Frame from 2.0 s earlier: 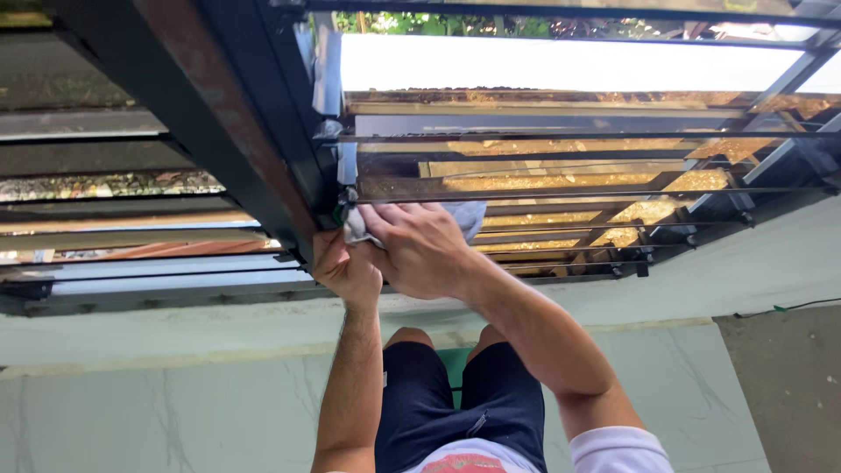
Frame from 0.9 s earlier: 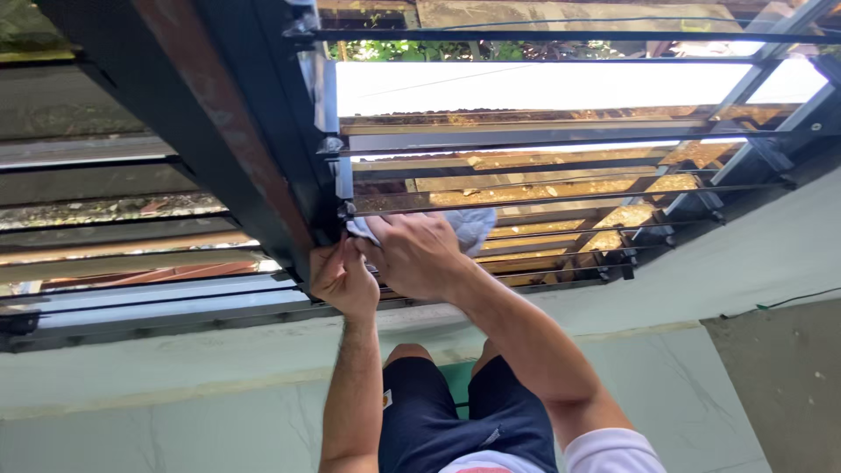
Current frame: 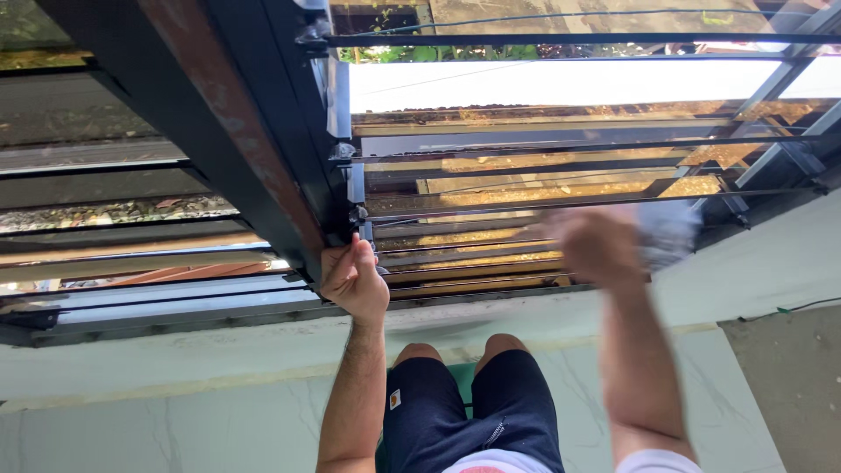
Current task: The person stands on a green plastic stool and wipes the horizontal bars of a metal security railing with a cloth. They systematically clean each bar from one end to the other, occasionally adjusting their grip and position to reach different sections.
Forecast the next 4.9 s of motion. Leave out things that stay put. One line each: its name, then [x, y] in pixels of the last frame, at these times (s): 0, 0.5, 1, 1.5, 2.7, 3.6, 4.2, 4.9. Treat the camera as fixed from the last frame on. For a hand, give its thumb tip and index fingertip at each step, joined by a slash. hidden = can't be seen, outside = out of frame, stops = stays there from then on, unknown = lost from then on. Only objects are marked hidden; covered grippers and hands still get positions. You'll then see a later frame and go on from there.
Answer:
grey and green cleaning cloth: [657, 234] [708, 237] [480, 247] [763, 238] [767, 232] [545, 226] [485, 235] [724, 231]
left hand: [363, 244]/[365, 240] [367, 245]/[369, 241] [372, 246]/[367, 239] [345, 247]/[350, 245] [352, 243]/[353, 238] [358, 239]/[361, 237] [354, 245]/[354, 237] [350, 259]/[357, 248]
right hand: [535, 230]/[542, 227] [598, 228]/[587, 228] [400, 280]/[408, 234] [651, 216]/[660, 218] [667, 203]/[663, 209] [450, 227]/[444, 226] [396, 252]/[393, 253] [675, 252]/[689, 220]

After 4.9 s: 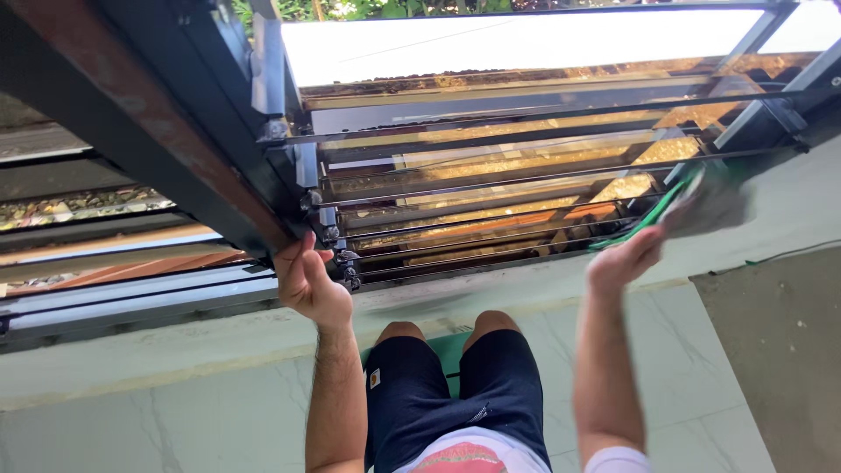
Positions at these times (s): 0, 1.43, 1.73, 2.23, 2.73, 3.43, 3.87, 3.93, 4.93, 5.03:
grey and green cleaning cloth: [696, 204] [660, 219] [545, 222] [423, 244] [685, 220] [455, 240] [427, 246] [427, 241] [546, 235] [647, 231]
left hand: [310, 253]/[316, 241] [325, 260]/[330, 258] [322, 257]/[328, 257] [317, 256]/[321, 249] [316, 260]/[325, 259] [318, 257]/[325, 254] [321, 253]/[327, 249] [321, 254]/[327, 250] [331, 254]/[336, 250] [332, 254]/[336, 251]
right hand: [647, 228]/[662, 194] [545, 215]/[563, 195] [462, 231]/[466, 228] [321, 252]/[328, 243] [577, 196]/[592, 197] [373, 271]/[360, 235] [318, 255]/[334, 251] [326, 252]/[340, 255] [463, 243]/[465, 243] [562, 217]/[559, 219]

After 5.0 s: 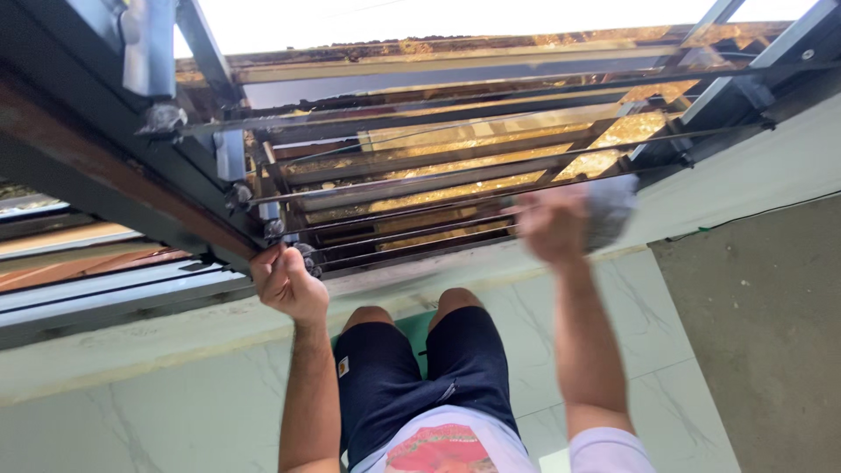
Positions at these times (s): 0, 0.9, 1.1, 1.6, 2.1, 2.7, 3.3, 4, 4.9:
grey and green cleaning cloth: [602, 210] [480, 220] [604, 208] [433, 235] [425, 240] [381, 244] [500, 218] [404, 239] [510, 230]
left hand: [289, 253]/[294, 249] [296, 265]/[297, 258] [299, 265]/[301, 259] [302, 265]/[305, 260] [306, 264]/[307, 258] [303, 265]/[303, 256] [303, 263]/[307, 257] [306, 262]/[309, 256] [301, 261]/[317, 266]
right hand: [521, 201]/[518, 202] [427, 227]/[423, 225] [525, 201]/[534, 200] [394, 255]/[388, 255] [377, 261]/[377, 258] [312, 262]/[324, 267] [439, 236]/[435, 228] [339, 240]/[337, 227] [449, 236]/[445, 235]

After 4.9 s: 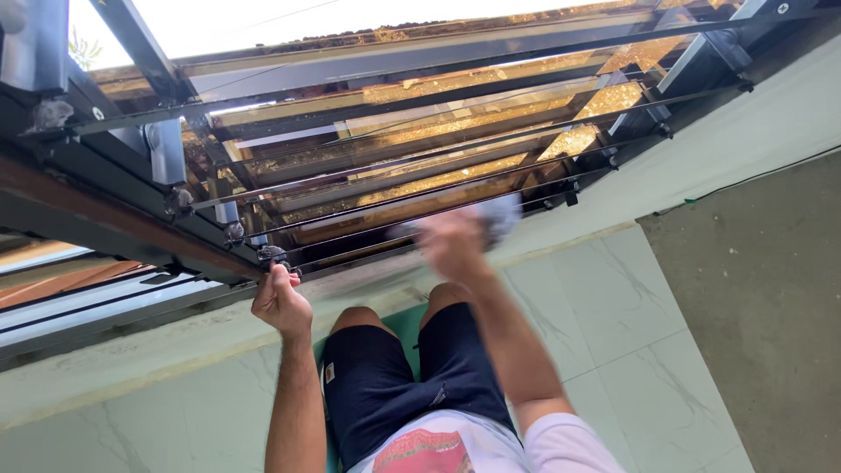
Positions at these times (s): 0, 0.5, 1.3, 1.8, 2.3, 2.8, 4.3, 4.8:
grey and green cleaning cloth: [486, 221] [375, 243] [362, 239] [365, 235] [577, 192] [404, 239] [421, 236] [356, 253]
left hand: [275, 268]/[292, 272] [272, 268]/[289, 268] [271, 255]/[280, 249] [275, 262]/[283, 254] [276, 266]/[285, 259] stops
right hand: [425, 231]/[421, 230] [323, 271]/[326, 261] [290, 266]/[296, 248] [278, 260]/[289, 260] [506, 184]/[512, 181] [348, 266]/[340, 249] [367, 252]/[360, 247] [286, 278]/[287, 260]

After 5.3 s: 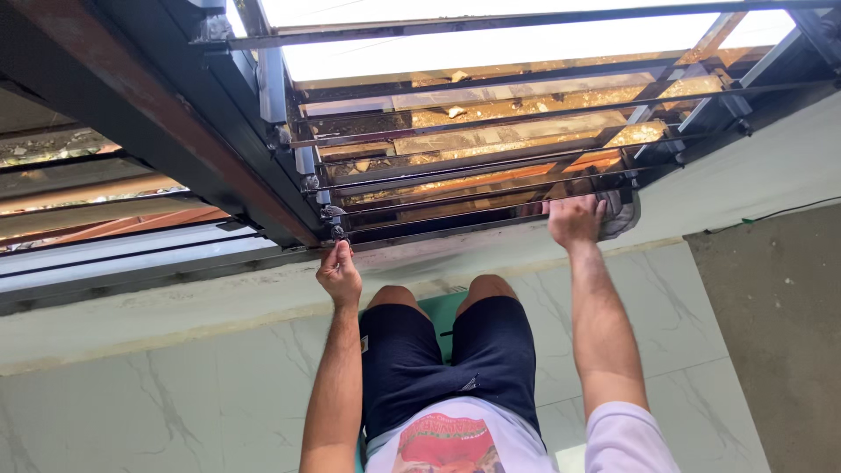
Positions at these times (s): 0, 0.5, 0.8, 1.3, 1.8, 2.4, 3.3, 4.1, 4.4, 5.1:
grey and green cleaning cloth: [612, 214] [446, 232] [472, 229] [412, 234] [607, 222] [417, 233] [542, 224] [550, 226] [423, 242] [425, 239]
right hand: [536, 203]/[546, 209] [397, 243]/[394, 231] [407, 238]/[409, 229] [344, 242]/[345, 223] [535, 208]/[541, 215] [348, 239]/[352, 224] [479, 220]/[480, 225] [487, 223]/[489, 230] [382, 266]/[378, 238] [373, 254]/[371, 233]

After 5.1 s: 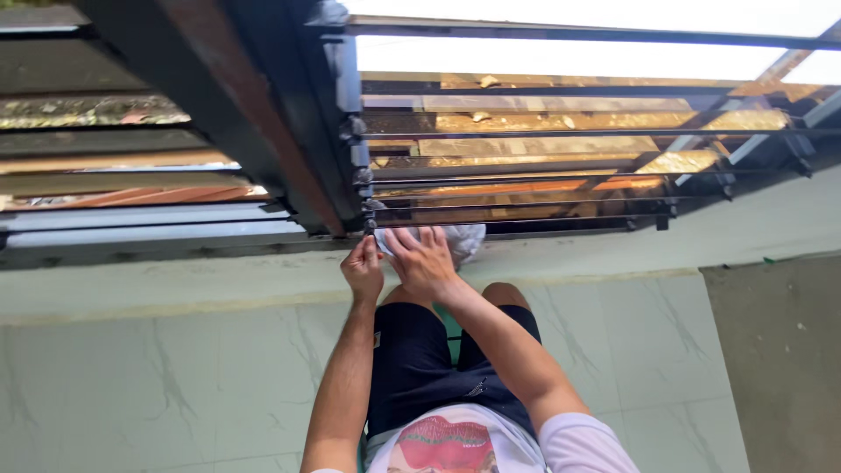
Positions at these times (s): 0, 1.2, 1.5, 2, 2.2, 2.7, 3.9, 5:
grey and green cleaning cloth: [452, 242] [506, 239] [449, 240] [449, 237] [532, 235] [486, 242] [448, 238] [651, 230]
right hand: [399, 252]/[398, 232] [448, 245]/[448, 237] [383, 255]/[383, 230] [385, 242]/[387, 235] [468, 228]/[462, 234] [430, 244]/[432, 234] [404, 256]/[402, 235] [573, 216]/[578, 223]

